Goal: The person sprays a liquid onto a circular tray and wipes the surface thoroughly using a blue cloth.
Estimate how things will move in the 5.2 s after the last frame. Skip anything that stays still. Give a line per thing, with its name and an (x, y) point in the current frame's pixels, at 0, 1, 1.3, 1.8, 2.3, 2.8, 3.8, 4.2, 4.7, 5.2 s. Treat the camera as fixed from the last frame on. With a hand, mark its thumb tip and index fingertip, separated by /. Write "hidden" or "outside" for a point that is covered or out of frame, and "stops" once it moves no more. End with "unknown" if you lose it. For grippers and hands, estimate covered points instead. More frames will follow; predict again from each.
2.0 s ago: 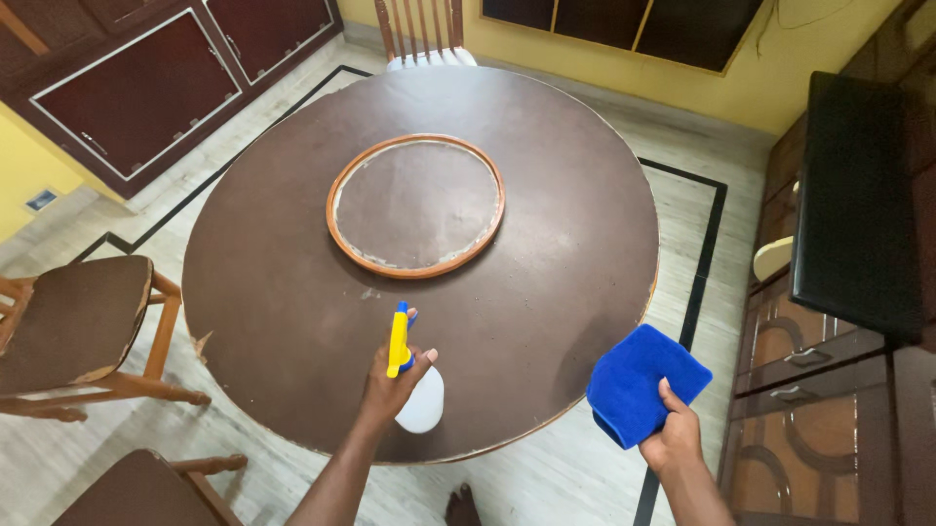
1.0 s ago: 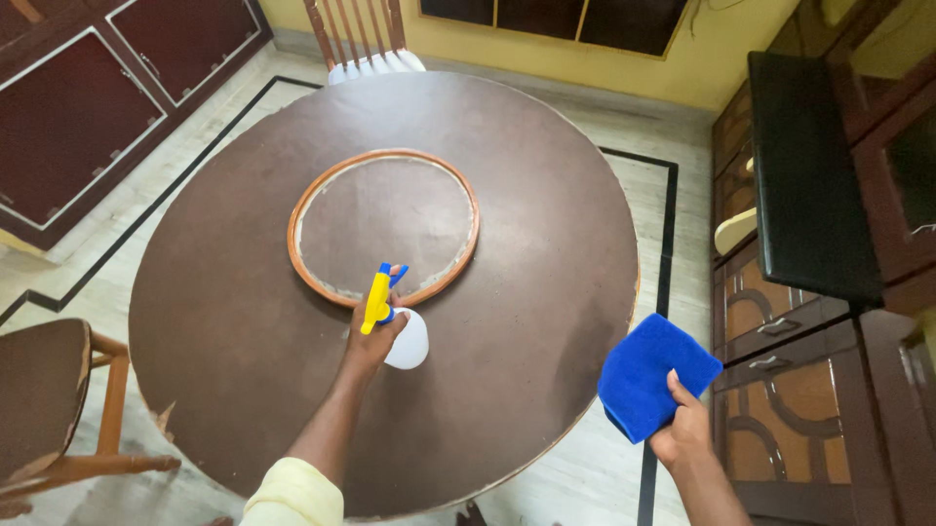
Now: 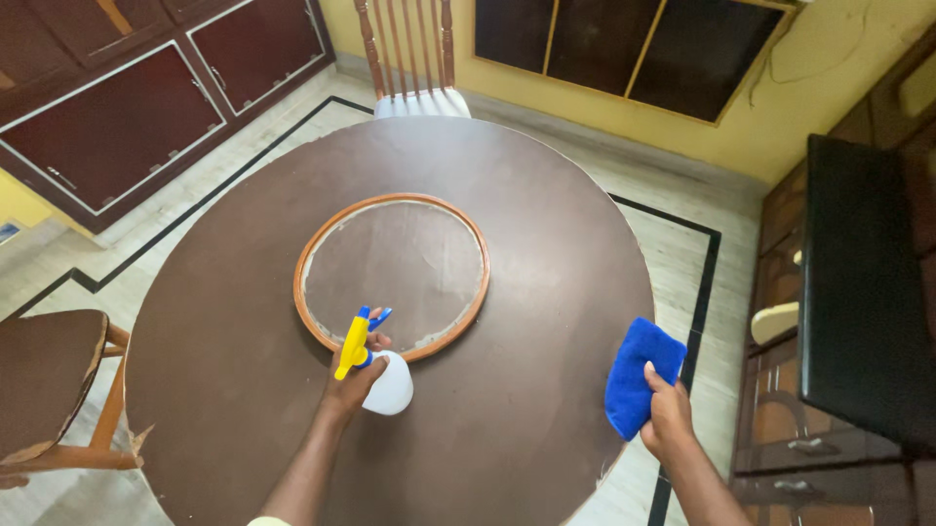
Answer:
white spray bottle with yellow nozzle: (373, 364) (379, 369) (380, 369) (379, 369) (375, 384) (375, 375) stops
blue cloth: (642, 376) (608, 290) (586, 270) (556, 236) (526, 259) (527, 257) (579, 256) (617, 257) (641, 265) (645, 281)
left hand: (385, 363)/(382, 337) (390, 369)/(380, 324) (392, 369)/(380, 325) (391, 374)/(382, 331) (391, 386)/(382, 345) (391, 380)/(383, 341) stops
right hand: (648, 364)/(644, 355) (610, 277)/(604, 272) (585, 259)/(580, 256) (554, 234)/(554, 221) (518, 290)/(496, 254) (528, 289)/(497, 260) (588, 277)/(551, 261) (617, 278)/(588, 259) (644, 300)/(615, 261) (649, 320)/(619, 274)

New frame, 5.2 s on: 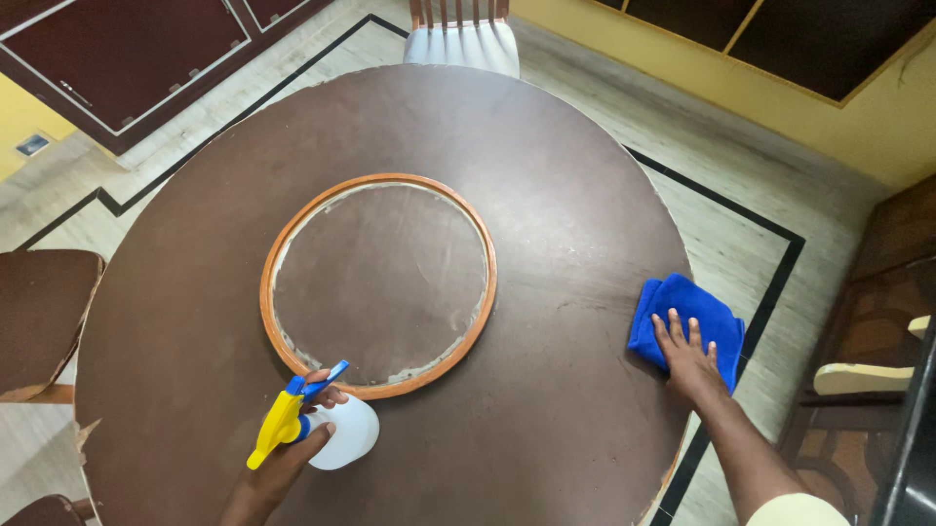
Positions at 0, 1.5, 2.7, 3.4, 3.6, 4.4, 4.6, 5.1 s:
blue cloth: (686, 330) (564, 310) (524, 335) (529, 351) (543, 355) (609, 378) (632, 386) (676, 402)
right hand: (679, 381)/(655, 315) (554, 358)/(529, 300) (518, 382)/(485, 328) (523, 398)/(494, 341) (538, 396)/(507, 345) (608, 413)/(572, 367) (632, 419)/(592, 372) (670, 451)/(639, 383)

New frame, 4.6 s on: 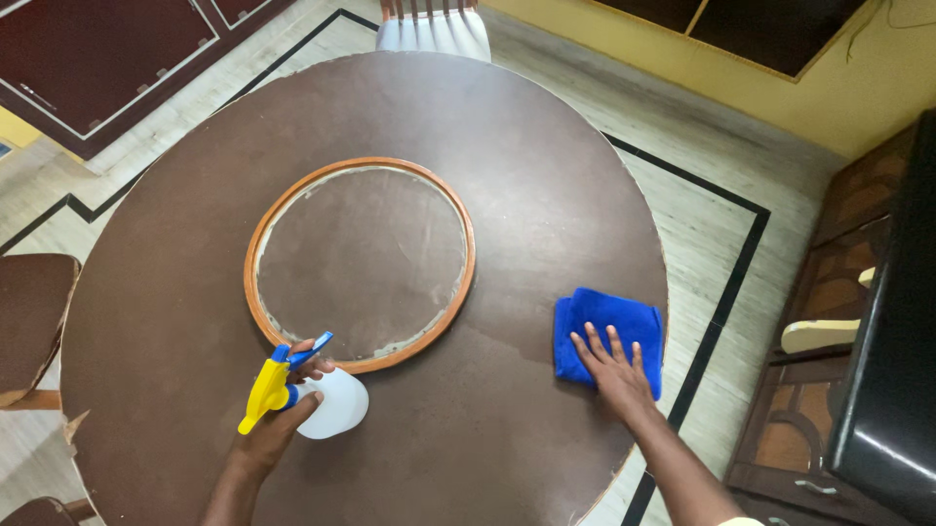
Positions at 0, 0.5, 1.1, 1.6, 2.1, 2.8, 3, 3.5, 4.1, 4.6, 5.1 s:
blue cloth: (608, 342) (649, 353) (647, 376) (637, 406) (624, 408) (558, 377) (541, 371) (513, 356) (487, 342) (474, 360) (469, 369)
right hand: (610, 373)/(571, 332) (647, 399)/(615, 339) (640, 422)/(614, 360) (630, 453)/(605, 387) (604, 452)/(590, 385) (536, 429)/(522, 362) (523, 424)/(507, 357) (497, 404)/(480, 343) (467, 388)/(453, 331) (448, 410)/(438, 346) (440, 422)/(433, 354)

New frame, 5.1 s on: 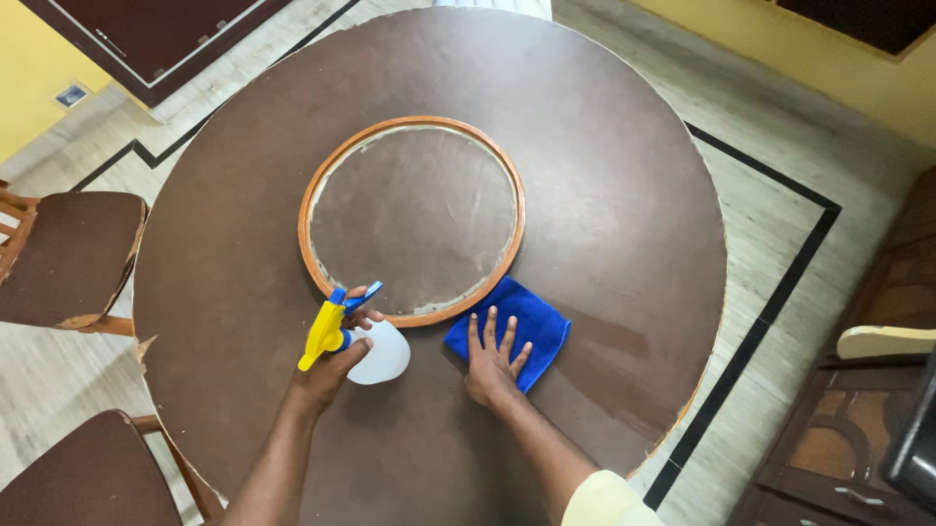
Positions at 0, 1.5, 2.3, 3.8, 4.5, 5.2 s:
white spray bottle with yellow nozzle: (352, 339) (350, 333) (349, 335) (297, 327) (290, 313) (289, 315)
blue cloth: (510, 332) (515, 341) (580, 389) (607, 453) (579, 478) (558, 488)
left hand: (369, 346)/(367, 294) (363, 341)/(372, 287) (361, 343)/(366, 286) (310, 336)/(315, 281) (302, 323)/(315, 271) (301, 325)/(316, 274)
right hand: (478, 379)/(476, 313) (495, 389)/(483, 324) (567, 440)/(544, 373) (575, 492)/(578, 423) (545, 514)/(552, 443) (521, 523)/(534, 450)

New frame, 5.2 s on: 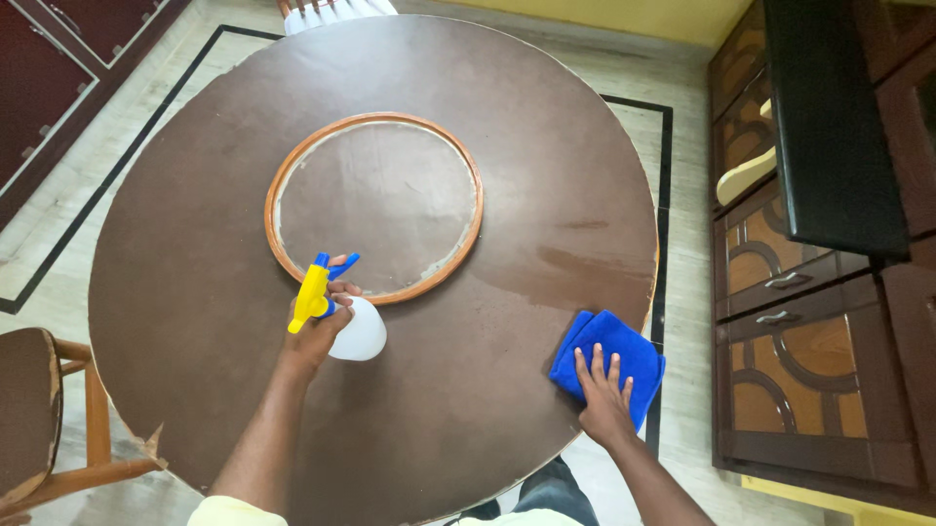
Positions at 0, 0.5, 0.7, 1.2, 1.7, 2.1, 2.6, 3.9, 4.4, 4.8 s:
blue cloth: (608, 365) (594, 342) (581, 335) (539, 314) (513, 303) (493, 293) (485, 295) (491, 324) (534, 351) (560, 363)
right hand: (593, 411)/(576, 348) (576, 386)/(560, 326) (564, 379)/(547, 319) (524, 359)/(504, 304) (502, 348)/(479, 296) (479, 337)/(459, 286) (458, 335)/(455, 280) (478, 375)/(460, 316) (521, 404)/(499, 343) (547, 418)/(524, 355)

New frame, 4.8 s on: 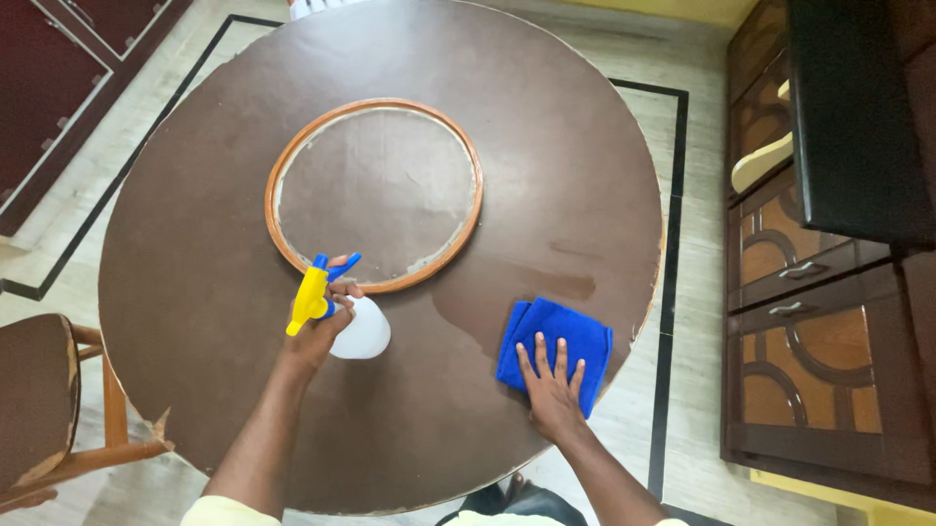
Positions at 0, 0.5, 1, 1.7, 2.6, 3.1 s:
white spray bottle with yellow nozzle: (335, 308) (338, 317) (357, 335) (368, 360) (378, 401) (396, 448)
blue cloth: (556, 354) (579, 371) (595, 389) (587, 412) (558, 475) (592, 489)
left hand: (352, 314)/(346, 261) (353, 320)/(344, 267) (373, 339)/(365, 286) (383, 361)/(377, 317) (397, 397)/(378, 352) (412, 433)/(384, 403)
right hand: (542, 408)/(520, 346) (570, 424)/(544, 361) (587, 434)/(561, 373) (576, 455)/(555, 397) (590, 493)/(565, 444) (621, 484)/(601, 458)

